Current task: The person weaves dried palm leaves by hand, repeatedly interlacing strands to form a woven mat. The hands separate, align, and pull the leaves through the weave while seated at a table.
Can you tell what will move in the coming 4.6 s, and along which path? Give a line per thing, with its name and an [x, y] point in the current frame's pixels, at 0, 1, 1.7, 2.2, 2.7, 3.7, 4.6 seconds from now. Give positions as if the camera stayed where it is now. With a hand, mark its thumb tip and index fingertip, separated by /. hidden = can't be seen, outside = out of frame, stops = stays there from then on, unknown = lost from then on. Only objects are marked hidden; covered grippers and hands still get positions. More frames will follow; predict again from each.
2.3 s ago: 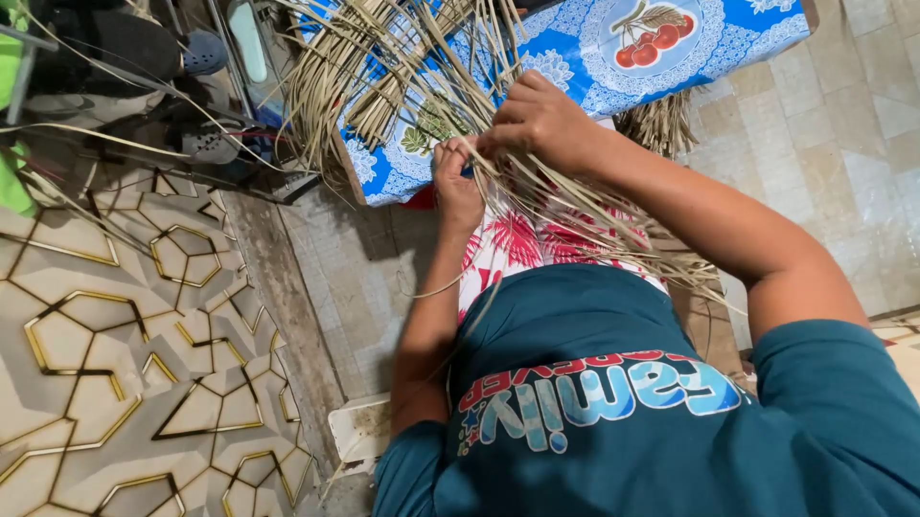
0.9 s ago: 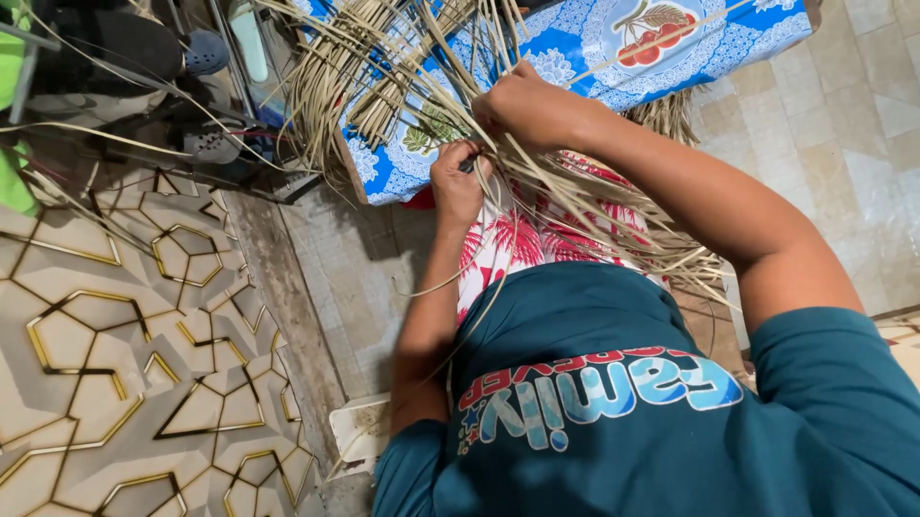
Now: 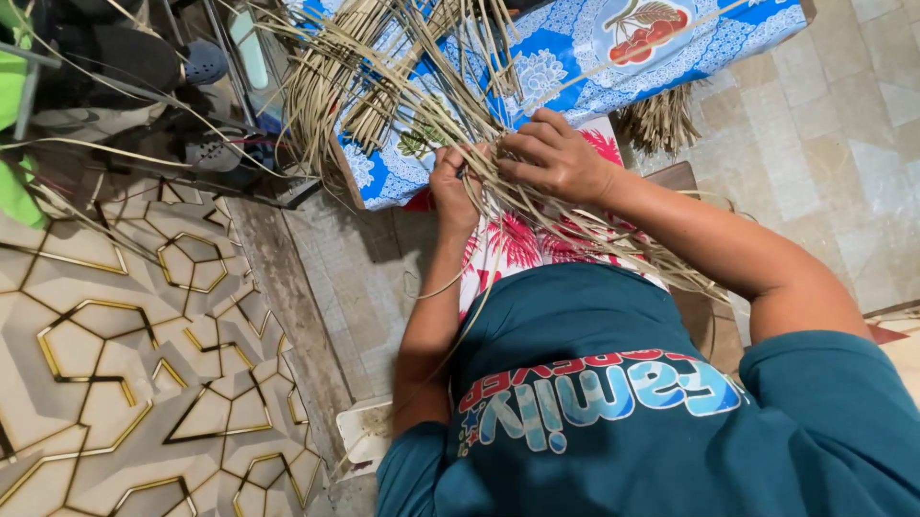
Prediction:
left hand: [486, 152]/[485, 152] [481, 157]/[477, 166] [485, 157]/[485, 147] [478, 154]/[488, 156] [496, 147]/[493, 142] [483, 180]/[484, 145] [473, 175]/[480, 149]
right hand: [499, 171]/[500, 163] [498, 133]/[491, 138] [500, 125]/[477, 138] [490, 135]/[484, 142] [499, 164]/[493, 154] [489, 139]/[506, 133] [481, 135]/[490, 141]

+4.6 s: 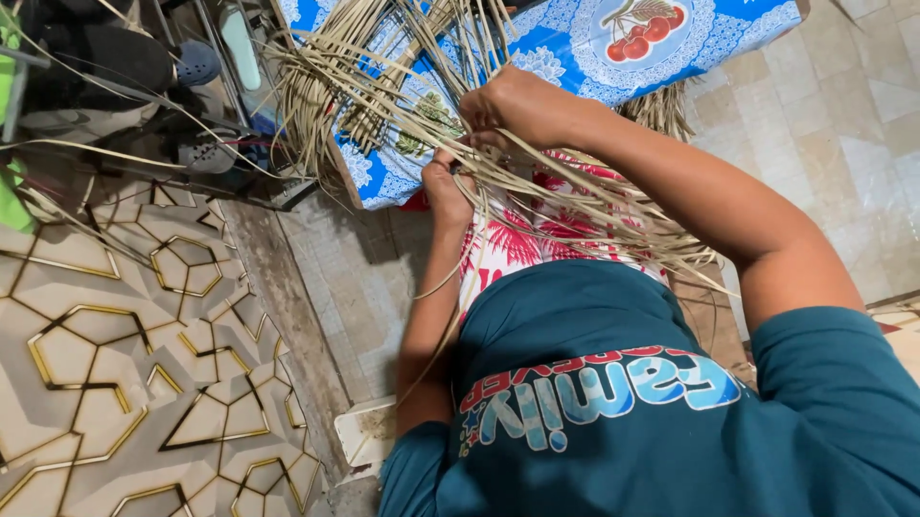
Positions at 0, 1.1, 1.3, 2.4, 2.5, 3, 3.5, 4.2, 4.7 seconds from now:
left hand: [470, 175]/[477, 149] [471, 157]/[465, 171] [479, 145]/[477, 139] [495, 143]/[485, 127] [496, 137]/[486, 123] [502, 130]/[489, 118] [482, 121]/[488, 121] [467, 127]/[471, 125] [483, 134]/[489, 124]
right hand: [478, 135]/[487, 140] [458, 150]/[466, 145] [484, 131]/[491, 124] [506, 173]/[485, 148] [507, 169]/[486, 146] [503, 191]/[479, 168] [494, 208]/[471, 190] outside/[915, 199] [659, 350]/[600, 323]

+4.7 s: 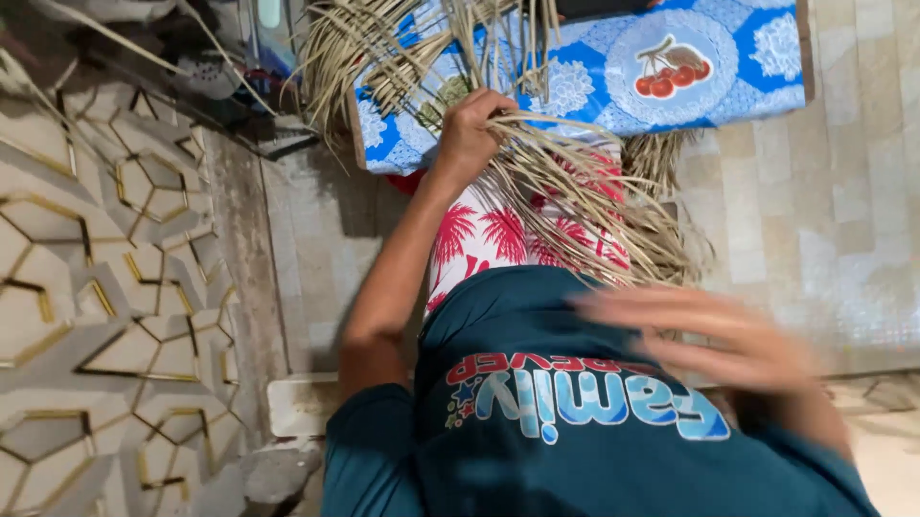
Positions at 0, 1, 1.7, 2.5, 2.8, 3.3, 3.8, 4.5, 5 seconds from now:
partly woven palm leaf piece with long loose strands: [509, 144] [498, 146] [497, 153] [479, 133] [483, 127] [498, 122] [506, 132] stops
left hand: [509, 118]/[518, 110] outside/[356, 20] [462, 144]/[461, 144] [460, 134]/[455, 140] [467, 123]/[468, 124] [467, 116]/[476, 111] [497, 118]/[498, 117] [484, 126]/[489, 129] [477, 127]/[478, 131]
right hand: [650, 352]/[599, 315] [518, 202]/[531, 152] [496, 197]/[532, 135] [476, 155]/[468, 153] [487, 104]/[484, 104] [517, 91]/[515, 95] [510, 142]/[518, 134] [520, 121]/[520, 119] [543, 111]/[537, 120]

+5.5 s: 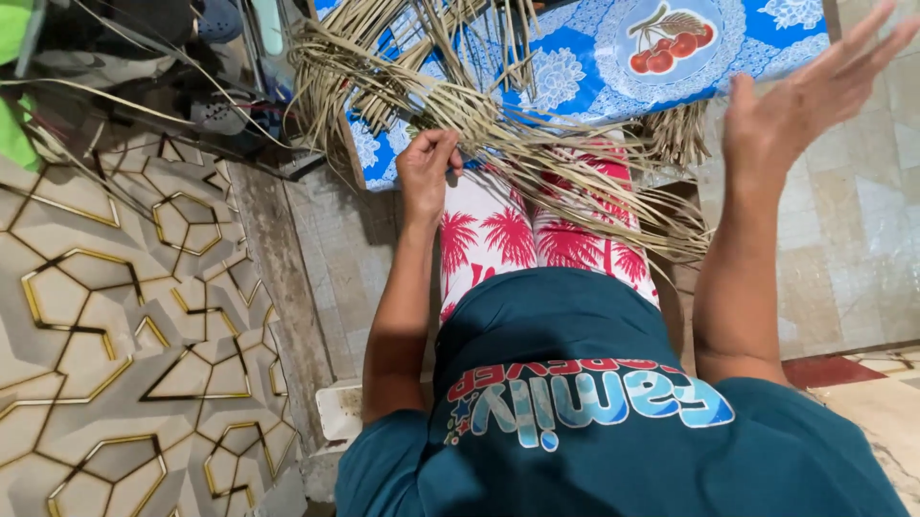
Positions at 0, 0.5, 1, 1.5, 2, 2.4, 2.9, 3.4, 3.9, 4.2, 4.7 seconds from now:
partly woven palm leaf piece with long loose strands: [480, 126] [478, 124] [482, 124] [475, 121] [464, 134] [467, 110] stops
left hand: [455, 134]/[458, 140] [454, 125]/[453, 135] [483, 80]/[468, 113] [478, 76]/[434, 107] [448, 99]/[432, 102] [461, 80]/[454, 92] [461, 79]/[466, 73] [463, 87]/[468, 81] [465, 81]/[470, 84] [463, 77]/[442, 110] [456, 76]/[433, 118]
right hand: [746, 60]/[892, 12] [482, 166]/[496, 115] [506, 155]/[489, 98] [499, 82]/[471, 74] [484, 96]/[489, 109] [411, 23]/[398, 28] [424, 13]/[417, 10] [442, 18]/[434, 12] [453, 23]/[447, 19] [461, 24]/[452, 19] [485, 48]/[481, 42]

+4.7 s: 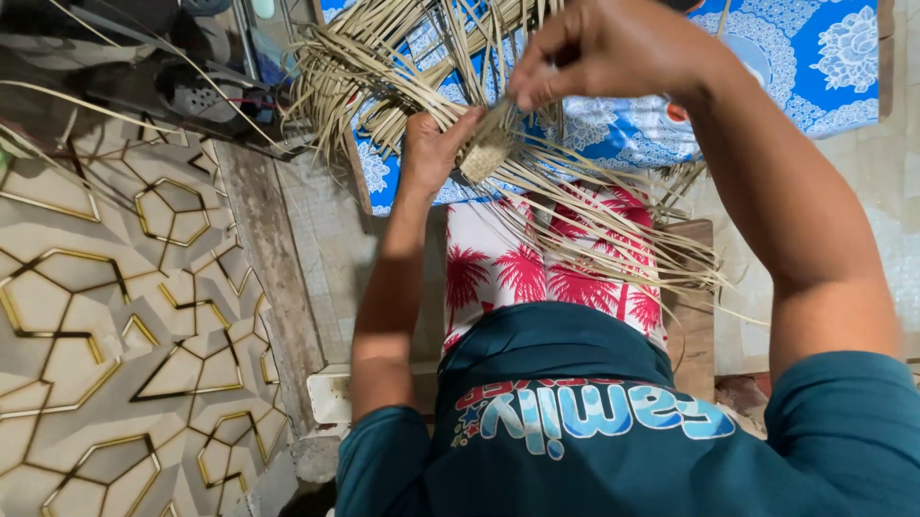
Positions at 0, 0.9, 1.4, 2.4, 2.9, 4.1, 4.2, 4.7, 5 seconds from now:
partly woven palm leaf piece with long loose strands: [486, 154] [505, 161] [511, 161] [524, 143] [525, 147] [519, 152] [519, 152] [519, 163] [513, 158]
left hand: [478, 111]/[450, 153] [468, 136]/[466, 145] [481, 159]/[475, 156] [497, 169]/[494, 139] [512, 179]/[492, 145] [510, 181]/[485, 151] [510, 181]/[484, 151] [498, 160]/[503, 146] [474, 185]/[475, 173]
right hand: [521, 111]/[515, 100] [587, 236]/[570, 206] [550, 216]/[546, 208] [546, 140]/[545, 119] [544, 141]/[549, 125] [539, 149]/[546, 132] [539, 150]/[545, 133] [540, 156]/[536, 143] [545, 153]/[534, 140]

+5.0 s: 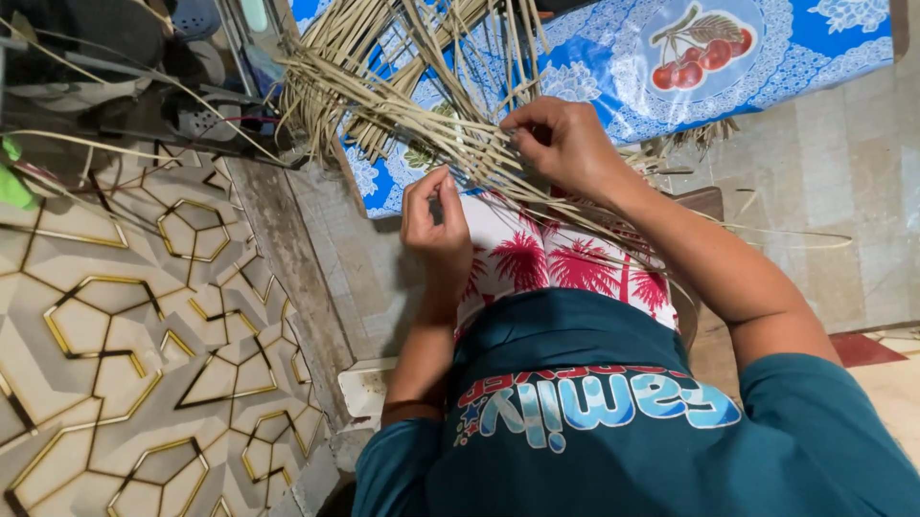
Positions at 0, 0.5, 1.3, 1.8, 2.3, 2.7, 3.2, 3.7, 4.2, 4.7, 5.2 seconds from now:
left hand: [445, 181]/[444, 169] [477, 183]/[476, 171] [470, 176]/[473, 172] [474, 178]/[478, 176] [467, 177]/[471, 173] [469, 176]/[473, 172] [473, 175]/[478, 171] [469, 176]/[473, 172] [471, 177]/[475, 173] [473, 175]/[467, 163] [488, 155]/[487, 143]
right hand: [518, 140]/[504, 128] [520, 140]/[507, 126] [515, 118]/[503, 123] [515, 133]/[506, 120] [503, 134]/[506, 134] [500, 132]/[506, 132] [542, 126]/[518, 130] [502, 140]/[503, 137] [495, 143]/[501, 142] [510, 109]/[510, 105] [512, 109]/[510, 107]

